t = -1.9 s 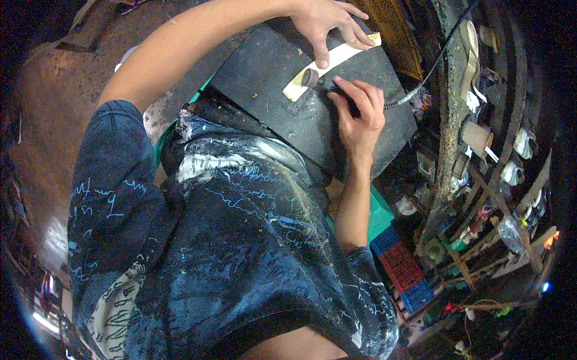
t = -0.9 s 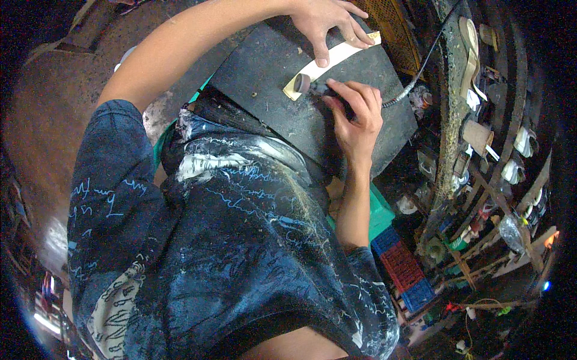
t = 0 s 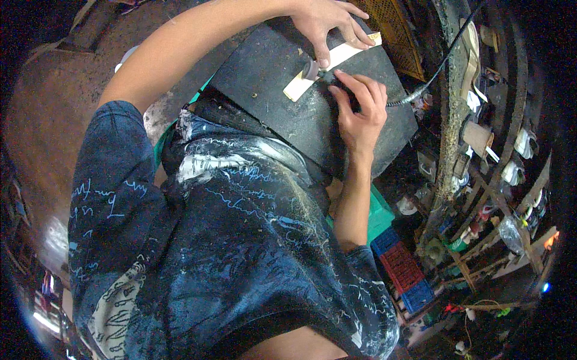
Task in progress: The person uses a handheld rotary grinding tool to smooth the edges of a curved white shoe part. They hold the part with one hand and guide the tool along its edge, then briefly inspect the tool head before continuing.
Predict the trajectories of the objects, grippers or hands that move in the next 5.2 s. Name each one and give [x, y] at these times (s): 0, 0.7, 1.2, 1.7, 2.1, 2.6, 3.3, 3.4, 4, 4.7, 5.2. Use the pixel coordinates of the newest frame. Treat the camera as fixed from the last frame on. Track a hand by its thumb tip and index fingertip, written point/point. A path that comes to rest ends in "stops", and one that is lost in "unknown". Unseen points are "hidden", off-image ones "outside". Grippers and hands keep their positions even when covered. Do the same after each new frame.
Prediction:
handheld rotary grinding tool: [335, 80] [326, 91] [336, 90] [339, 94] [331, 99] [326, 105] [360, 88] [360, 82] [344, 86] [347, 87] [333, 98]
right hand: [333, 89]/[339, 73] [323, 102]/[328, 84] [331, 99]/[338, 84] [336, 102]/[343, 86] [326, 108]/[334, 90] [321, 113]/[328, 97] [357, 94]/[367, 81] [355, 88]/[366, 76] [338, 95]/[347, 81] [341, 95]/[350, 80] [333, 105]/[339, 90]

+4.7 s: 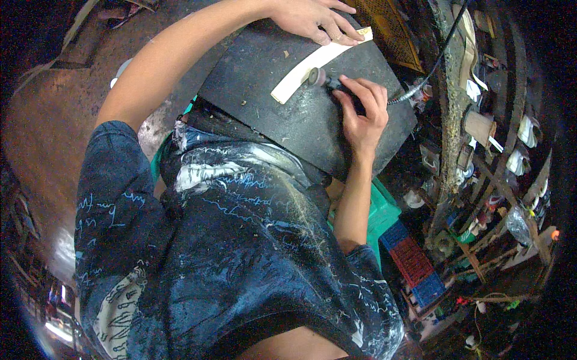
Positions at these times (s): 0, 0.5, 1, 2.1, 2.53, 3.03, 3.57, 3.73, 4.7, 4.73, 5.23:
curved white shoe strip: hidden hidden [314, 61] [315, 59] [320, 59] [331, 55] [322, 59] [319, 60] [321, 51] [322, 51] [327, 45]
handheld rotary grinding tool: [340, 85] [325, 98] [346, 73] [335, 83] [317, 89] [313, 93] [329, 94] [319, 100] [351, 110] stops
right hand: [334, 94]/[342, 78] [327, 104]/[331, 89] [341, 81]/[349, 67] [331, 91]/[337, 76] [317, 98]/[321, 81] [318, 101]/[318, 83] [327, 103]/[332, 86] [317, 110]/[322, 93] [346, 115]/[356, 101] stops

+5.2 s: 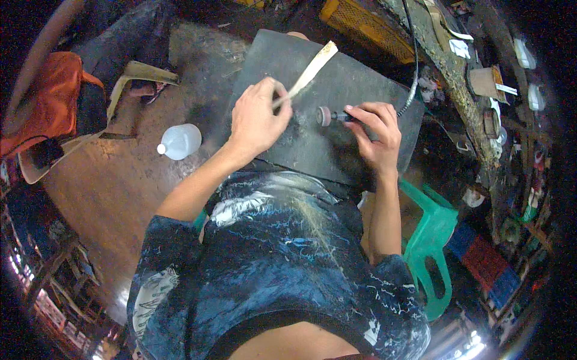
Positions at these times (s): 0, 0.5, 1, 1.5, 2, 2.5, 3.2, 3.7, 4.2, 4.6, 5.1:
curved white shoe strip: [307, 75] [274, 23] [309, 44] [317, 53] [315, 56] [321, 46] [320, 52] [324, 48] [323, 56] [322, 47] [325, 49]
handheld rotary grinding tool: [348, 117] [351, 103] [368, 81] [365, 76] [361, 76] [354, 81] [363, 78] [355, 83] [373, 76] [360, 77] [352, 83]
left hand: [285, 101]/[278, 96] [276, 23]/[275, 15] [319, 50]/[319, 31] [323, 61]/[325, 43] [324, 65]/[325, 47] [324, 63]/[331, 43] [325, 66]/[332, 45] [328, 65]/[334, 45] [331, 65]/[332, 47] [329, 64]/[333, 47] [331, 68]/[338, 46]
right hand: [347, 124]/[349, 108] [346, 112]/[353, 92] [352, 89]/[367, 69] [353, 84]/[366, 64] [351, 85]/[365, 64] [346, 91]/[360, 70] [352, 89]/[365, 69] [350, 93]/[362, 71] [359, 87]/[375, 67] [355, 88]/[367, 66] [348, 93]/[358, 71]

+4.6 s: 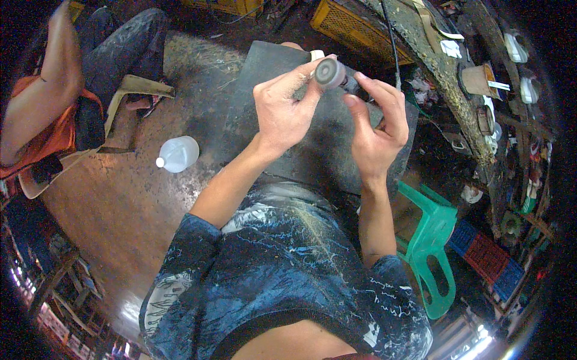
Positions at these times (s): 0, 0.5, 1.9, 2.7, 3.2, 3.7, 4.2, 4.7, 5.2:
curved white shoe strip: [316, 58] [319, 61] [272, 53] [275, 89] [272, 99] [276, 102] stops
handheld rotary grinding tool: [354, 86] [346, 93] [361, 91] [335, 117] [312, 109] [315, 99] [302, 120] [310, 100] [297, 127]
left hand: [324, 76]/[326, 58] [326, 79]/[332, 57] [255, 45]/[256, 37] [260, 126]/[252, 124] [254, 133]/[266, 104] [265, 126]/[280, 81] [267, 104]/[277, 66] [264, 95]/[281, 80] [266, 96]/[280, 70]
right hand: [350, 97]/[361, 76] [344, 103]/[352, 81] [355, 102]/[364, 82] [335, 126]/[337, 107] [315, 117]/[311, 101] [316, 108]/[314, 92] [307, 127]/[299, 112] [308, 110]/[304, 95] [305, 130]/[294, 116]

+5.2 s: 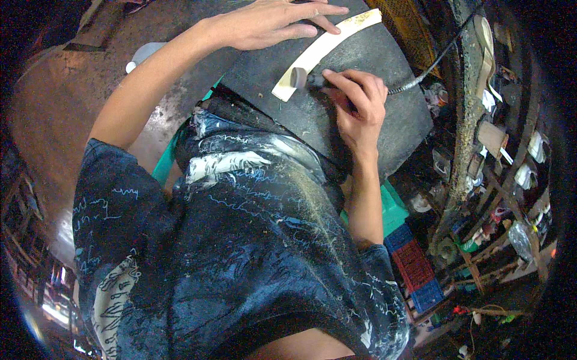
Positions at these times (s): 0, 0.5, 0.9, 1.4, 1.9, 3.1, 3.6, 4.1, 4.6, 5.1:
curved white shoe strip: [319, 48] [322, 46] [320, 49] [320, 47] [315, 40] [314, 62] [312, 66] stops
handheld rotary grinding tool: [325, 82] [339, 65] [320, 80] [319, 98] [370, 101] [375, 69] [374, 66] [363, 72] [362, 72] [353, 77]
left hand: [309, 33]/[339, 16] [313, 44]/[345, 8] [313, 45]/[345, 9] [315, 47]/[342, 24] [319, 38]/[364, 6] [298, 74]/[357, 29] [302, 72]/[363, 28] [302, 71]/[361, 27] [297, 72]/[360, 30] [296, 71]/[361, 32]
right hand: [330, 89]/[330, 71] [336, 76]/[340, 58] [325, 90]/[322, 71] [327, 106]/[323, 88] [364, 108]/[376, 94] [372, 75]/[382, 63] [370, 69]/[380, 57] [364, 79]/[372, 65] [362, 78]/[370, 65] [352, 83]/[360, 67]

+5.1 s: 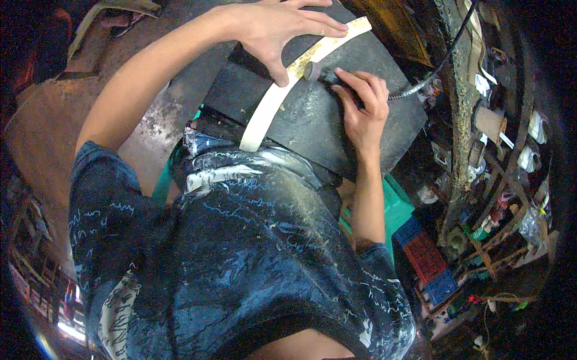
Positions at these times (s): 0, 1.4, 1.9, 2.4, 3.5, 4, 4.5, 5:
handheld rotary grinding tool: [337, 78] [354, 66] [336, 71] [352, 68] [327, 84] [323, 85] [358, 63] [350, 62]
right hand: [337, 85]/[342, 68] [349, 73]/[357, 59] [336, 81]/[340, 64] [347, 77]/[353, 62] [328, 94]/[330, 76] [321, 96]/[324, 78] [353, 69]/[361, 55] [349, 71]/[354, 55]

